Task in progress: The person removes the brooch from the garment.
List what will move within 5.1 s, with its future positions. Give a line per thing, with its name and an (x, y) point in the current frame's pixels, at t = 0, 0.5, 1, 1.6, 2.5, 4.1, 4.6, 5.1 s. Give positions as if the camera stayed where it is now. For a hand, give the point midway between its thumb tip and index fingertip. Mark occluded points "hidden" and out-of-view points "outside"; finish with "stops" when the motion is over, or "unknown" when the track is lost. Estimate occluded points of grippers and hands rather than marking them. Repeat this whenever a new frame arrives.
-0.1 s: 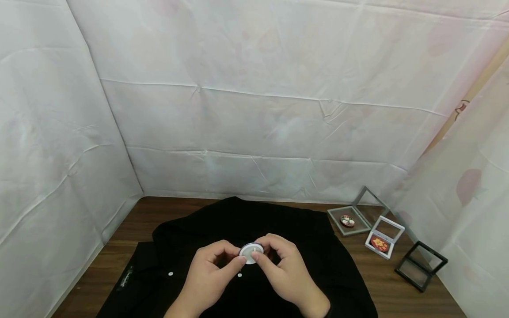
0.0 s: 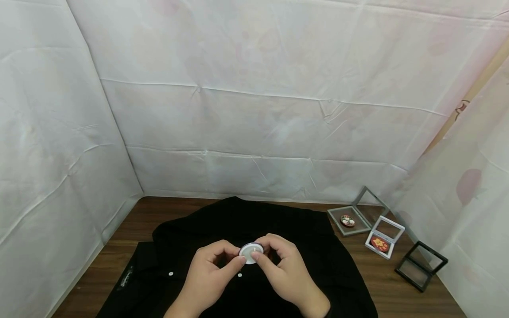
round yellow brooch with white back: (251, 254) (250, 254) (250, 257) (256, 265) (263, 255) (350, 262) (393, 263) (408, 265)
left hand: (244, 260) (243, 259) (244, 260) (248, 265) (231, 262) unknown
right hand: (250, 255) (250, 257) (253, 254) (251, 266) (257, 256) (348, 269) (392, 271) (408, 272)

